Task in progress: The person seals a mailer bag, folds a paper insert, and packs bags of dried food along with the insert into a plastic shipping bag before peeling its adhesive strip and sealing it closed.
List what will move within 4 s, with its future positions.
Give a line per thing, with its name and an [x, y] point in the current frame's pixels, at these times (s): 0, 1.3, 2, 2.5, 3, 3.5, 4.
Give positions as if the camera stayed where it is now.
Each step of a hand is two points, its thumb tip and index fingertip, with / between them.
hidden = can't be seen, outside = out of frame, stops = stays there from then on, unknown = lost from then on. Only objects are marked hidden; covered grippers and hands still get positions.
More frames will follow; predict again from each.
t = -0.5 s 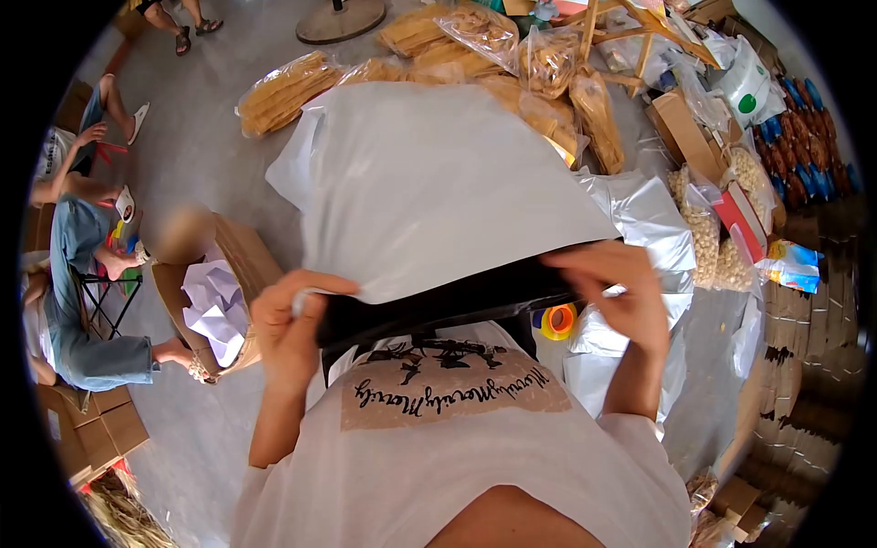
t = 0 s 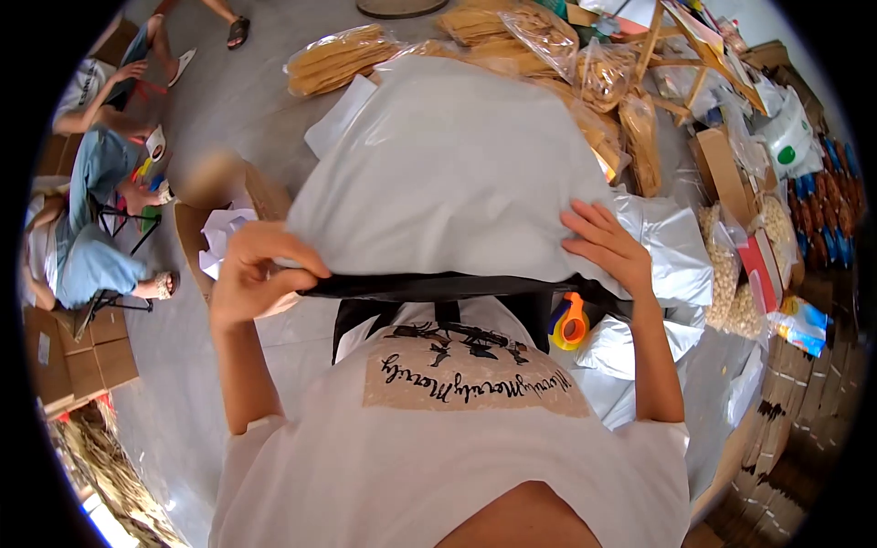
large gray plastic mailer bag: [449, 185] [469, 210] [467, 197] [481, 211] [485, 205] [491, 178] [498, 152]
left hand: [314, 286]/[313, 270] [366, 292]/[361, 285] [372, 253]/[373, 248] [367, 252]/[368, 243] [362, 257]/[366, 244] [386, 229]/[384, 214] [389, 222]/[369, 203]
right hand: [576, 267]/[574, 236] [587, 303]/[593, 290] [596, 285]/[600, 278] [598, 285]/[594, 289] [440, 214]/[436, 214] [407, 216]/[413, 220] [434, 188]/[434, 186]

